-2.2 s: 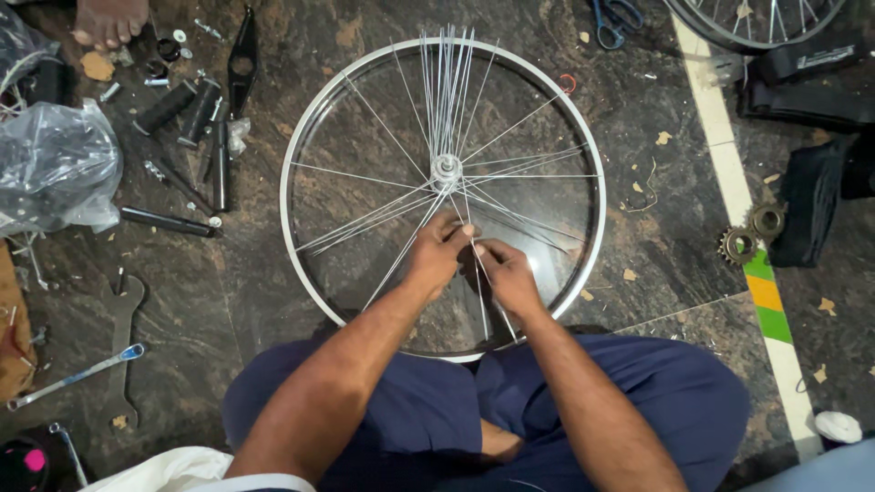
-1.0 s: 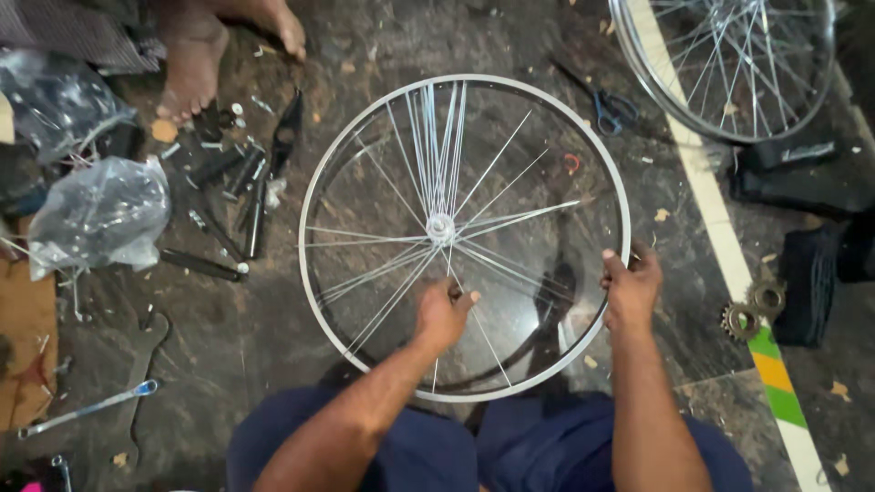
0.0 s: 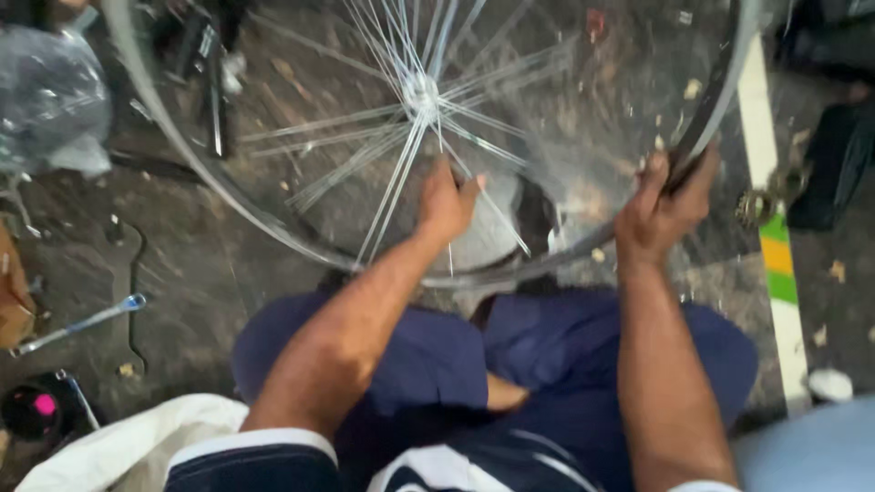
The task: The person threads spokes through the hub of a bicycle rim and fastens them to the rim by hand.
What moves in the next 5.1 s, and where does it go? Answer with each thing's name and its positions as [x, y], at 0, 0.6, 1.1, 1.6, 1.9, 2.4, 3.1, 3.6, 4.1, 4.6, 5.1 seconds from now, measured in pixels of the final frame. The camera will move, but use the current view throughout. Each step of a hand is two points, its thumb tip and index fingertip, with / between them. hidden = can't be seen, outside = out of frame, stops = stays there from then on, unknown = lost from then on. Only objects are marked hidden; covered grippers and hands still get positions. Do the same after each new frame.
silver bicycle rim: [431, 75] [431, 118] [438, 118] [429, 114] [429, 118] [431, 116] [433, 114] [431, 114] [430, 114] [429, 112] [432, 103]
right hand: [659, 157]/[683, 142] [746, 147]/[717, 159] [799, 148]/[767, 148] [793, 119]/[773, 112] [816, 148]/[779, 148] [846, 161]/[809, 149] [844, 166]/[805, 157] [837, 162]/[797, 157] [835, 165]/[798, 158] [819, 135]/[789, 131] [747, 52]/[731, 73]

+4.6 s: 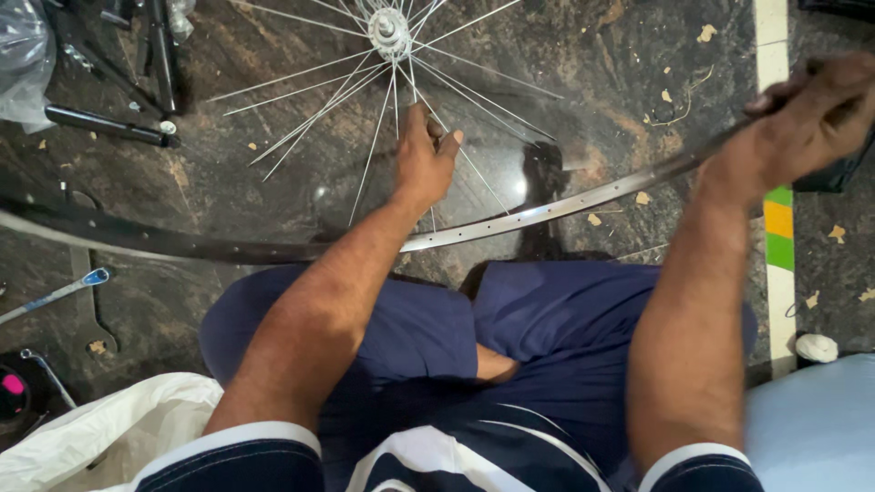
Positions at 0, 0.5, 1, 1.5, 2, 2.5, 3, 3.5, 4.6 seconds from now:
silver bicycle rim: [399, 52] [403, 40] [410, 44] [413, 45] [410, 22] outside [443, 27] [449, 30] [410, 12]
wheel hub with spokes: [390, 33] [387, 34] [393, 39] [396, 42] [399, 46] [412, 29] [456, 35] [466, 36] [434, 21]
left hand: [458, 137]/[432, 106] [464, 140]/[438, 113] [462, 147]/[442, 113] [462, 149]/[443, 113] [472, 153]/[443, 131] [484, 209]/[502, 155] [501, 199]/[513, 150] [504, 194]/[508, 143] [503, 177]/[520, 118]
right hand: [851, 74]/[815, 69] outside outside outside unknown

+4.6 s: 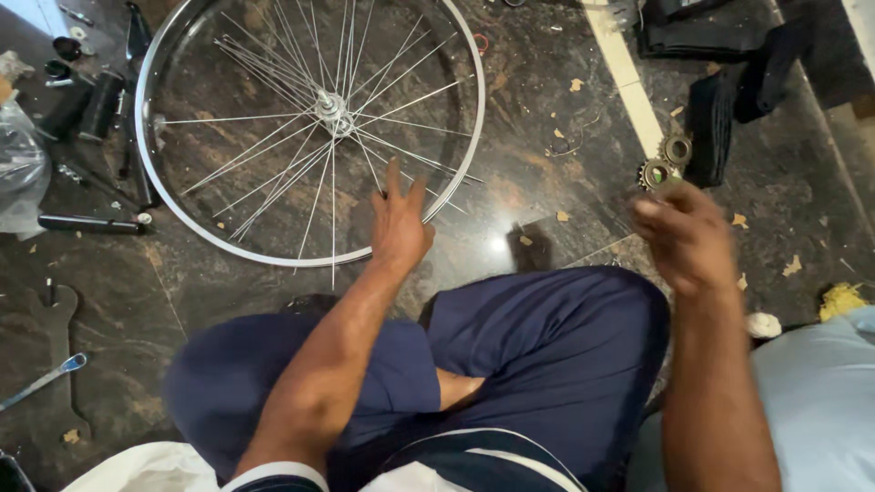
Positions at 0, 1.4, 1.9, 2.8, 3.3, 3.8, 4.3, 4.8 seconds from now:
silver bicycle rim: [310, 109] [299, 110] [299, 109] [294, 108] [312, 90] [317, 92] [311, 95] [309, 97]
left hand: [424, 229]/[425, 177] [421, 227]/[420, 177] [419, 227]/[420, 177] [421, 225]/[418, 175] [431, 224]/[420, 207] [439, 215]/[425, 198] stops
right hand: [649, 208]/[658, 203] [483, 203]/[471, 221] [481, 202]/[471, 225] [476, 203]/[467, 219] [482, 209]/[476, 204] [465, 232]/[463, 228] [460, 235]/[460, 227] [456, 235]/[458, 229]

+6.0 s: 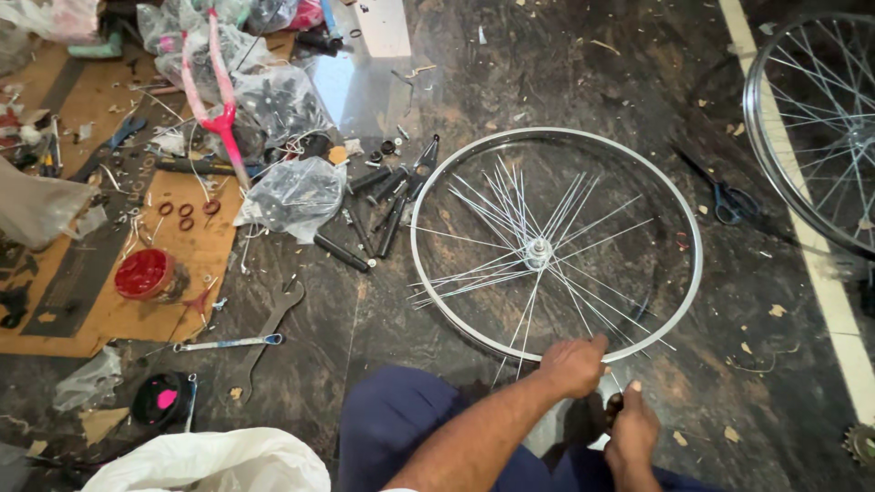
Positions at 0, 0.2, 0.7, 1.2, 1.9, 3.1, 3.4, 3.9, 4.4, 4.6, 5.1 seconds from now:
silver bicycle rim: [556, 246] [556, 239] [562, 244] [563, 243] [542, 291] [545, 294] [549, 286] [554, 290] [534, 286] [532, 285] [519, 277]
wheel hub with spokes: [537, 253] [536, 248] [556, 266] [556, 262] [547, 276] [557, 274] [559, 271] [559, 281] [564, 278] stops
left hand: [607, 371]/[594, 355] [609, 364]/[596, 348] [621, 382]/[611, 364] [628, 382]/[616, 362] [560, 325]/[541, 311] [502, 298]/[499, 287] [512, 328]/[508, 319] [619, 416]/[618, 425] [636, 407]/[630, 417] [631, 393]/[626, 409] [627, 387]/[626, 400]
right hand: [633, 385]/[617, 400] [630, 377]/[616, 390] [651, 400]/[629, 417] [659, 397]/[638, 413] [643, 393]/[644, 404] [644, 403]/[646, 413] [648, 397]/[647, 407] [690, 397]/[685, 409] [703, 418]/[703, 417] [705, 415]/[694, 424] [650, 431]/[649, 426]

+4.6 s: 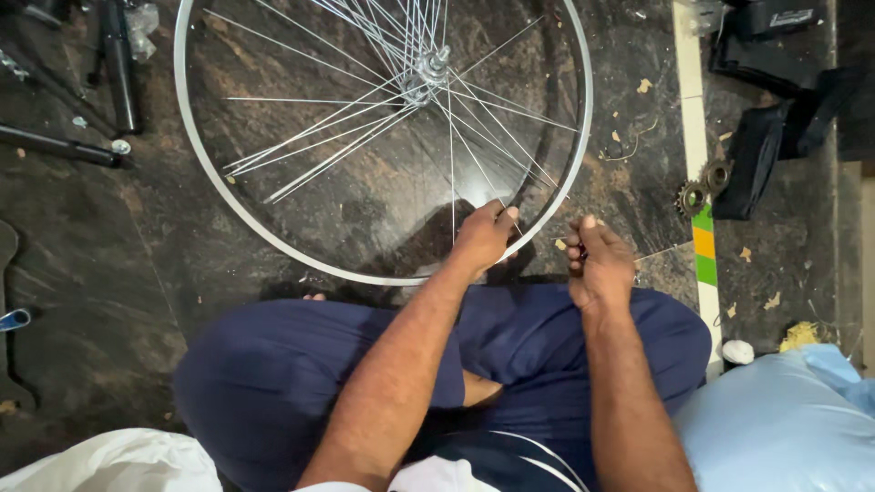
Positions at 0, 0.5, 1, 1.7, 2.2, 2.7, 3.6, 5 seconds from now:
silver bicycle rim: [383, 96] [362, 89] [371, 88] [371, 90] [373, 88] [371, 90] [368, 89] [379, 97]
wheel hub with spokes: [427, 77] [423, 72] [428, 72] [427, 74] [426, 73] [422, 75] [420, 75] [408, 83]
left hand: [518, 213]/[512, 228] [514, 207]/[512, 220] [516, 208]/[514, 221] [517, 209]/[515, 223] [517, 209]/[513, 223] [520, 209]/[514, 224] [519, 208]/[514, 223] [476, 201]/[457, 186]
right hand: [588, 219]/[576, 228] [535, 245]/[533, 237] [528, 240]/[528, 232] [530, 241]/[531, 234] [539, 231]/[524, 242] [544, 226]/[527, 246] [547, 228]/[527, 246] [555, 198]/[552, 203]

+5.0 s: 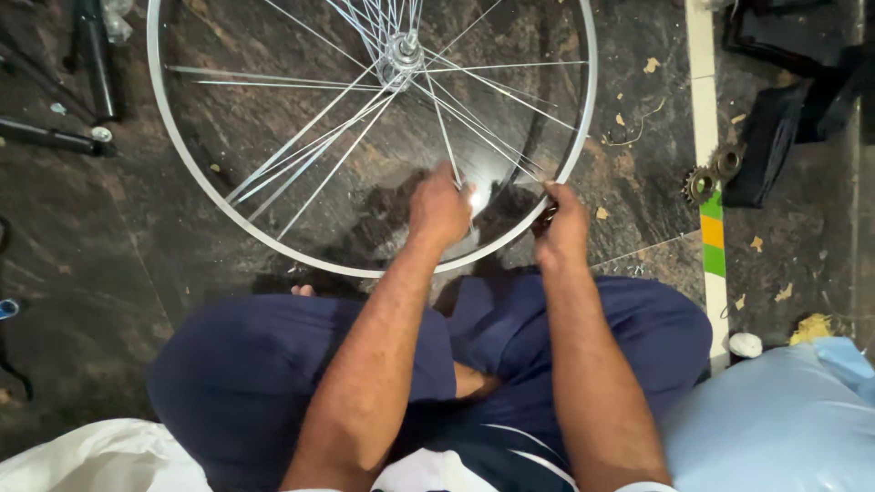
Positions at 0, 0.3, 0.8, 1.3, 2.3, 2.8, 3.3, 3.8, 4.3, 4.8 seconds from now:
silver bicycle rim: [372, 75] [372, 82] [372, 87] [366, 77] [351, 57] [352, 58] [353, 54] [352, 59] stops
wheel hub with spokes: [401, 60] [400, 57] [413, 45] [425, 58] [421, 54] stops
left hand: [471, 186]/[451, 171] [501, 209]/[492, 206] [498, 193]/[492, 188] [509, 198]/[503, 196] [512, 190]/[508, 201] stops
right hand: [553, 185]/[550, 190] [562, 170]/[558, 174] [563, 168]/[556, 169] [561, 164]/[557, 168] [524, 237]/[531, 240] [525, 235]/[526, 229] [526, 228]/[518, 236] [532, 227]/[515, 242] [518, 226]/[516, 231] [526, 222]/[510, 239]

